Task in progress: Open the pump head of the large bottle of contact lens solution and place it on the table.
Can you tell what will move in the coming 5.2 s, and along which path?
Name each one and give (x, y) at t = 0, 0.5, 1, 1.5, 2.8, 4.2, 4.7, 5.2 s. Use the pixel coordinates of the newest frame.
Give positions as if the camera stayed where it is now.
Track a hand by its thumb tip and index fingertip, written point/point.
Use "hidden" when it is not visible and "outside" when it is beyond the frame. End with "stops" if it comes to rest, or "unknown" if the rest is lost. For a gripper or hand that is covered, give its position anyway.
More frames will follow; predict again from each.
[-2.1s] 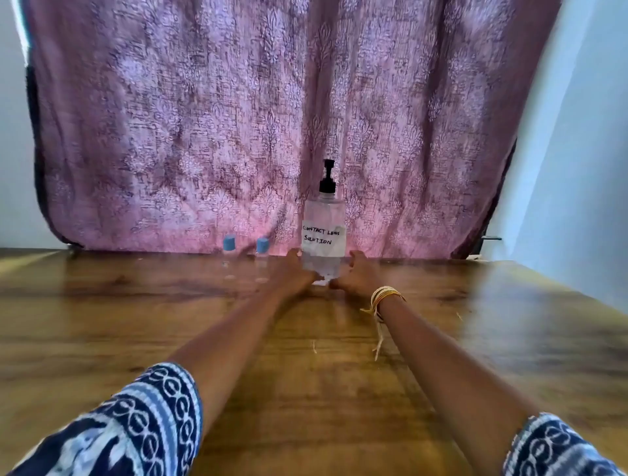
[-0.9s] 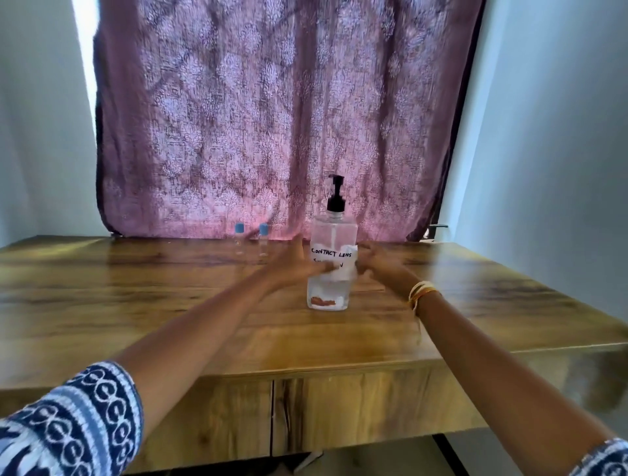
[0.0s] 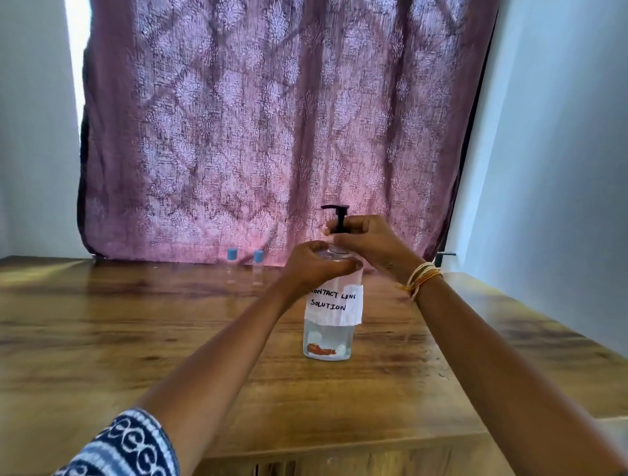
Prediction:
large clear contact lens solution bottle: (333, 305) (334, 305) (333, 304) (333, 304) (332, 304) (331, 305) (326, 294) (326, 294)
black pump head with tube: (339, 227) (340, 232) (339, 229) (339, 229) (341, 226) (427, 99) (517, 213) (477, 353)
left hand: (356, 264)/(344, 255) (359, 266)/(343, 258) (359, 266)/(345, 257) (360, 265)/(347, 256) (358, 267)/(343, 257) (363, 232)/(344, 211) (406, 262)/(404, 218) (442, 382)/(422, 340)
right hand: (328, 241)/(329, 230) (327, 237)/(342, 214) (327, 239)/(342, 216) (328, 239)/(341, 216) (331, 233)/(335, 214) (409, 92)/(437, 67) (495, 207)/(520, 211) (459, 359)/(472, 354)

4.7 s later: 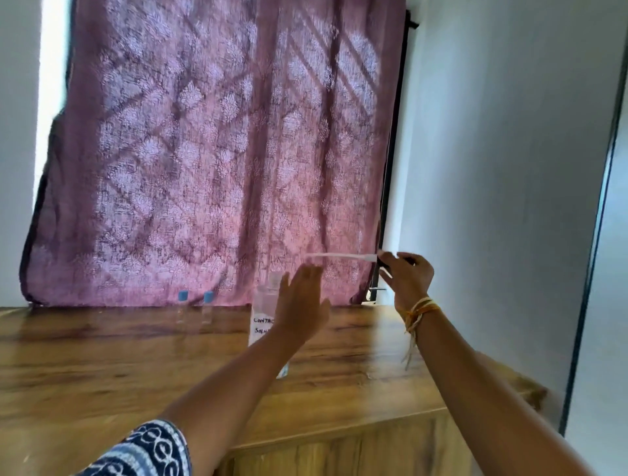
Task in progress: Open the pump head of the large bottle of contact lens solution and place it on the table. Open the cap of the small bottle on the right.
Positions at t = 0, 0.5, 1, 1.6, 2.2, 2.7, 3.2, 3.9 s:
large clear contact lens solution bottle: (266, 327) (266, 327) (266, 327) (277, 330) (316, 330) (333, 327) stops
black pump head with tube: (386, 259) (381, 365) (381, 372) stops
left hand: (325, 296)/(323, 263) (359, 392)/(346, 361) (341, 389)/(336, 381) (256, 362)/(251, 355) (300, 357)/(293, 339) (303, 356)/(299, 341) (219, 345)/(217, 336) (189, 318)/(177, 307)
right hand: (380, 255)/(393, 258) (373, 373)/(382, 368) (365, 384)/(389, 360) (273, 377)/(297, 343) (313, 363)/(322, 344) (340, 364)/(353, 341) (252, 359)/(251, 341) (199, 320)/(215, 308)

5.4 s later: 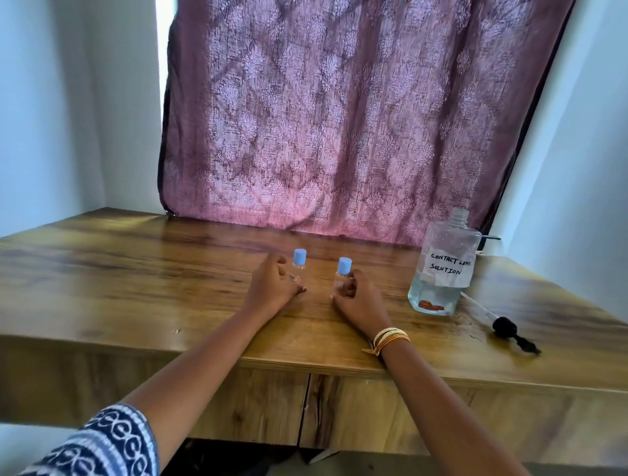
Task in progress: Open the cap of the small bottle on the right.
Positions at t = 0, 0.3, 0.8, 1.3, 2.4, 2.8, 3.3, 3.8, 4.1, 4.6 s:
small clear bottle: (341, 286) (343, 288) (358, 299) (358, 301) (354, 302) stops
small blue bottle cap: (344, 266) (348, 269) (362, 277) (362, 277) (359, 275) (359, 275) (358, 274) (360, 255) (358, 264) (356, 273)
left hand: (303, 287)/(285, 265) (326, 285)/(320, 275) (364, 296)/(355, 282) (363, 301)/(358, 295) (360, 303)/(358, 294) (361, 303)/(360, 293) (360, 303)/(358, 293) (358, 302)/(359, 295) (361, 304)/(357, 293) (359, 305)/(353, 287)
right hand: (333, 297)/(342, 276) (335, 301)/(346, 278) (350, 310)/(361, 283) (344, 282)/(355, 272) (354, 282)/(360, 255) (355, 277)/(362, 255) (355, 279)/(359, 255) (356, 257)/(365, 250) (353, 269)/(351, 267) (364, 292)/(375, 274)

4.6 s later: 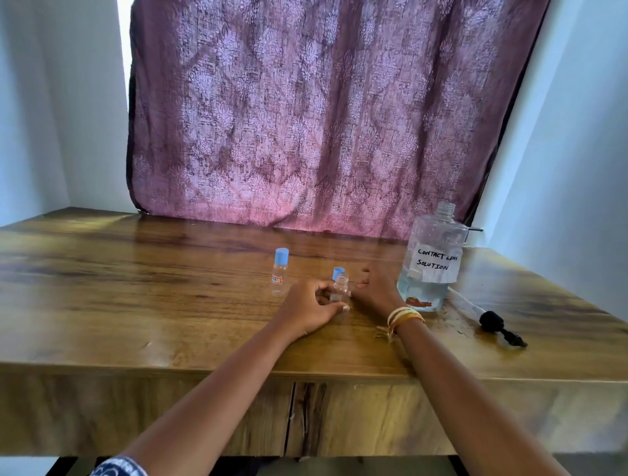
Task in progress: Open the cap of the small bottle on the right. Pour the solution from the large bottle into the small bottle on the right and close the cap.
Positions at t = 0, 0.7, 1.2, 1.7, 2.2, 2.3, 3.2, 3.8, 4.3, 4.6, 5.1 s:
large clear contact lens solution bottle: (433, 261) (433, 261) (432, 268) (404, 257) (394, 266) (396, 267) (403, 264) stops
left hand: (346, 306)/(340, 287) (359, 320)/(349, 298) (361, 312)/(349, 288) (358, 295)/(357, 276) (353, 289)/(356, 276) stops
right hand: (351, 291)/(362, 272) (447, 239)/(478, 220) (421, 232)/(433, 229) (374, 272)/(397, 235) (358, 279)/(373, 247) (360, 277)/(373, 246) (366, 275)/(374, 247) stops

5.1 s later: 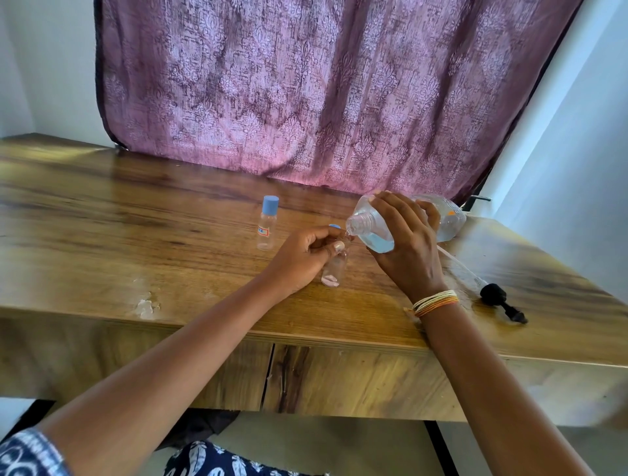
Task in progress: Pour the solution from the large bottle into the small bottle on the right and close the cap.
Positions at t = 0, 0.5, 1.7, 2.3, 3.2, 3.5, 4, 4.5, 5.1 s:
large clear contact lens solution bottle: (408, 221) (408, 220) (410, 220) (408, 220) (391, 230) (405, 218) (405, 214) (409, 212) (416, 204)
right hand: (365, 230)/(373, 200) (364, 229)/(373, 199) (370, 229)/(373, 197) (366, 230)/(372, 200) (357, 235)/(377, 198) (375, 208)/(411, 174) (401, 186)/(409, 173) (413, 184)/(428, 163) (335, 233)/(328, 217)

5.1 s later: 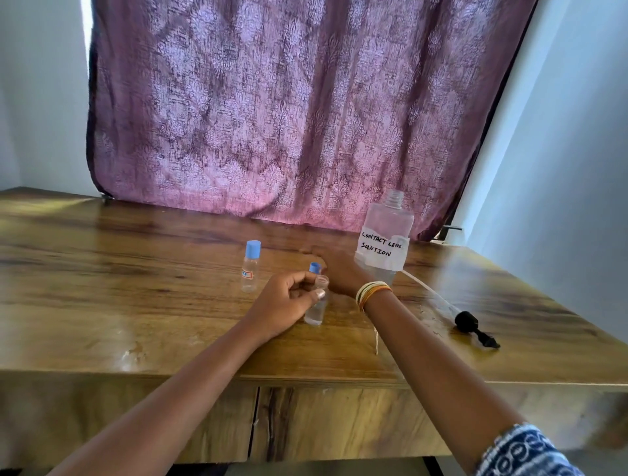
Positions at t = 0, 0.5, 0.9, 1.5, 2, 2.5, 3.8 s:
small blue bottle cap: (315, 268) (329, 263) (324, 272) (323, 273) stops
right hand: (315, 271)/(307, 256) (325, 266)/(316, 254) (326, 279)/(328, 265) (301, 273)/(338, 281) (315, 275)/(317, 270) (322, 270)/(316, 266) (313, 281)/(310, 259)

